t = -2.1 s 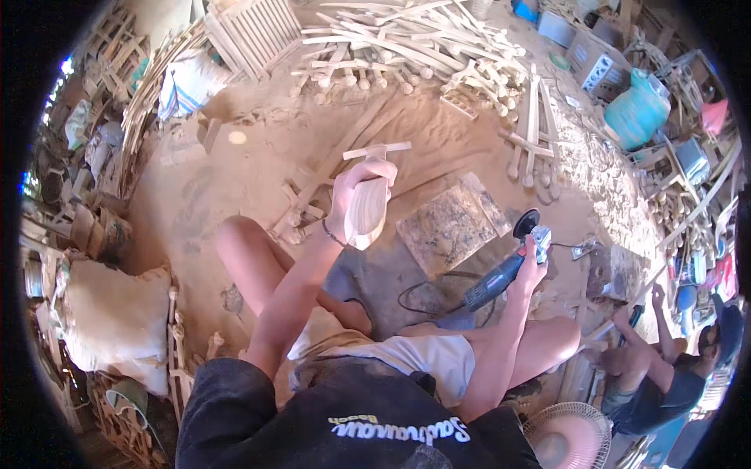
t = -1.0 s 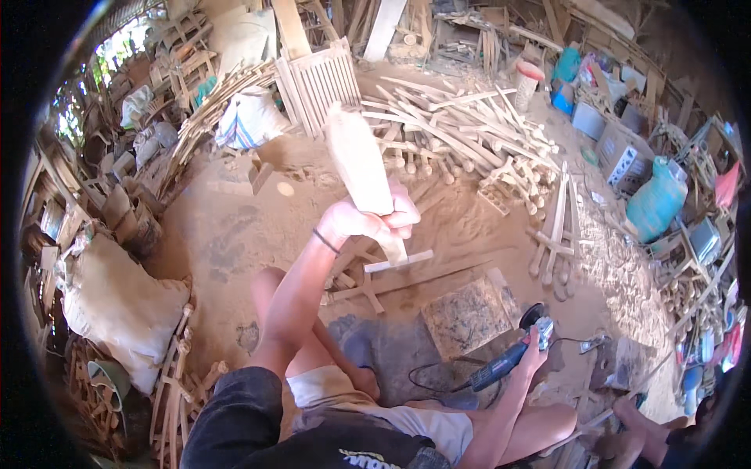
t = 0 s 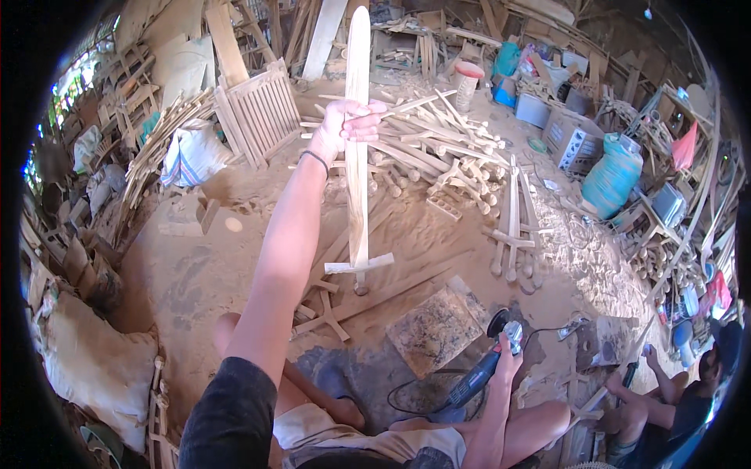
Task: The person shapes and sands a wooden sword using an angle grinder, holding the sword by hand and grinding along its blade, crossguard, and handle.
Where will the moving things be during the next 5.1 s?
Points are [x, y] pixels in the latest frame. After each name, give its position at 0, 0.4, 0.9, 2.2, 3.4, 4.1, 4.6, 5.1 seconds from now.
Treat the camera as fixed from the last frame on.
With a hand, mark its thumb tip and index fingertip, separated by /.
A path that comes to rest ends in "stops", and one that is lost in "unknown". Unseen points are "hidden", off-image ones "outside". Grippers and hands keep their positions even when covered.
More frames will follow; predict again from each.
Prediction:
pale sanded wooden sword: [357, 152] [358, 192] [151, 247] hidden hidden hidden hidden hidden
rough wooden sword: [337, 246] [337, 246] [337, 246] [337, 246] [337, 246] [337, 246] [330, 254] [358, 280]
blue angle grinder: [485, 368] [487, 366] [487, 368] [484, 370] [485, 365] [482, 372] [471, 379] [479, 373]
left hand: [365, 107]/[360, 110] [372, 177]/[369, 190] [92, 245]/[116, 237] [286, 456]/[280, 441] [306, 453]/[297, 446] [305, 316]/[293, 308] [298, 329]/[291, 318] [353, 347]/[353, 346]
right hand: [503, 332]/[505, 337] [507, 330]/[509, 336] [501, 329]/[501, 331] [498, 332]/[497, 340] [498, 328]/[495, 336] [493, 334]/[497, 336] [480, 347]/[485, 346] [487, 339]/[492, 340]

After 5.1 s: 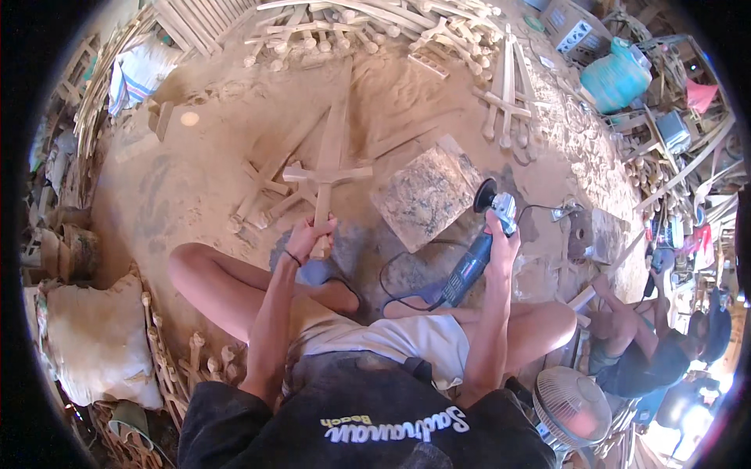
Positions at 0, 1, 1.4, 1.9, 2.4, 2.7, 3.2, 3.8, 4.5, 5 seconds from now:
rough wooden sword: [332, 141] [417, 180] stops
blue angle grinder: [480, 249] [481, 252] [437, 241] [432, 239] [409, 234] [447, 238] [435, 240] [457, 235] [406, 223] [440, 230]
left hand: [333, 222]/[332, 220] [403, 286]/[391, 278] [404, 285]/[397, 273] [402, 287]/[394, 272] [403, 286]/[395, 273] [404, 284]/[394, 272] [404, 286]/[394, 273] [404, 282]/[395, 271] [406, 281]/[400, 270] [407, 280]/[400, 266]
right hand: [489, 209]/[494, 211] [475, 225]/[506, 215] [419, 241]/[446, 216] [420, 243]/[445, 219] [404, 240]/[430, 219] [434, 240]/[461, 224] [429, 242]/[457, 228] [447, 235]/[479, 224] [398, 232]/[424, 209] [423, 230]/[451, 213]

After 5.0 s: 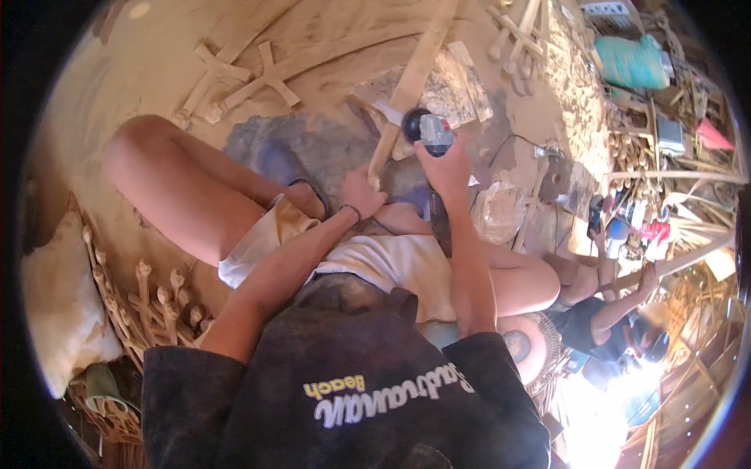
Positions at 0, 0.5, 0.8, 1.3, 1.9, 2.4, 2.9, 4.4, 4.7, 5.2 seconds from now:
rough wooden sword: [411, 82] [413, 77] [411, 82] [412, 72] [390, 79] [391, 85] [390, 82] [396, 74] stops
blue angle grinder: [435, 143] [389, 117] [425, 138] [479, 172] [470, 169] [396, 141] [438, 146] [365, 113] [377, 115] [370, 112]
right hand: [417, 140]/[452, 127] [375, 125]/[410, 100] [410, 143]/[446, 127] [480, 150]/[505, 157] [461, 154]/[494, 145] [387, 151]/[417, 128] [427, 151]/[459, 139] [356, 126]/[388, 99] [365, 128]/[399, 104] [361, 124]/[395, 100]

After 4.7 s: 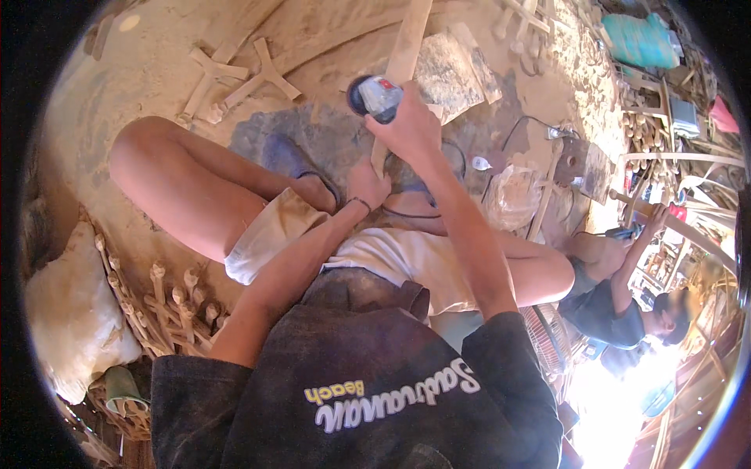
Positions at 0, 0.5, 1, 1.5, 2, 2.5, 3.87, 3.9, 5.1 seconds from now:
rough wooden sword: [402, 61] [405, 61] [409, 70] [409, 73] [407, 71] [414, 68] [377, 101] [376, 102] [362, 94]
blue angle grinder: [381, 103] [374, 100] [398, 120] [462, 139] [423, 131] [503, 155] [448, 139] [451, 138] [475, 137]
left hand: [387, 170]/[374, 164] [388, 170]/[375, 162] [387, 170]/[376, 162] [391, 171]/[378, 159] [388, 169]/[378, 159] [373, 172]/[362, 158] [344, 208]/[339, 222] [343, 208]/[339, 222] [341, 200]/[336, 217]
right hand: [370, 117]/[403, 91] [365, 113]/[398, 87] [389, 133]/[422, 105] [445, 136]/[483, 130] [412, 140]/[449, 127] [492, 144]/[525, 146] [438, 159]/[473, 123] [442, 157]/[476, 122] [461, 156]/[489, 124]

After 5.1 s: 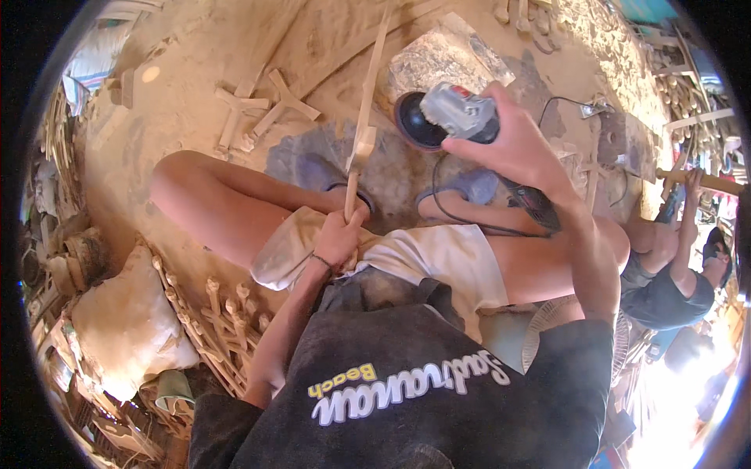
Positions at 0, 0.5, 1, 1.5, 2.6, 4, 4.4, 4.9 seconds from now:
rough wooden sword: [367, 103] [369, 108] [367, 109] [370, 104] hidden outside outside outside
blue angle grinder: [467, 121] [415, 135] [423, 126] [415, 128] [610, 66] outside outside outside
right hand: [453, 142]/[483, 105] [414, 160]/[438, 117] [423, 150]/[451, 107] [420, 151]/[447, 105] [635, 9]/[644, 19] [429, 4]/outside [428, 3]/outside [417, 2]/outside

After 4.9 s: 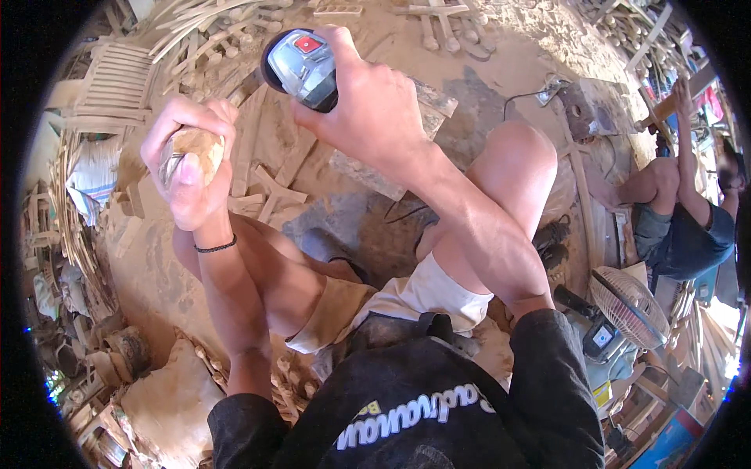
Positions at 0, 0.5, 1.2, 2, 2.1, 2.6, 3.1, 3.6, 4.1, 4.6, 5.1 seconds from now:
rough wooden sword: [239, 94] [242, 99] [237, 98] [229, 97] [236, 97] [232, 102] [226, 104] [231, 103] [242, 104] [179, 102] [213, 122]
blue angle grinder: [307, 70] [304, 68] [311, 58] [311, 60] [322, 49] [343, 35] [336, 40] [318, 48] [330, 47] [338, 50] [283, 78]
left hand: [190, 169]/[217, 123] [200, 175]/[225, 128] [199, 168]/[222, 127] [183, 157]/[212, 117] [189, 162]/[216, 122] [187, 171]/[213, 128] [191, 175]/[215, 133] [192, 173]/[214, 129] [187, 169]/[213, 126] [123, 150]/[119, 99] [164, 144]/[176, 131]
right hand: [302, 105]/[327, 43] [301, 103]/[329, 45] [307, 93]/[338, 33] [306, 88]/[333, 30] [314, 78]/[350, 24] [336, 67]/[377, 17] [322, 71]/[363, 17] [313, 80]/[350, 23] [324, 72]/[361, 21] [318, 67]/[365, 12] [282, 106]/[308, 42]

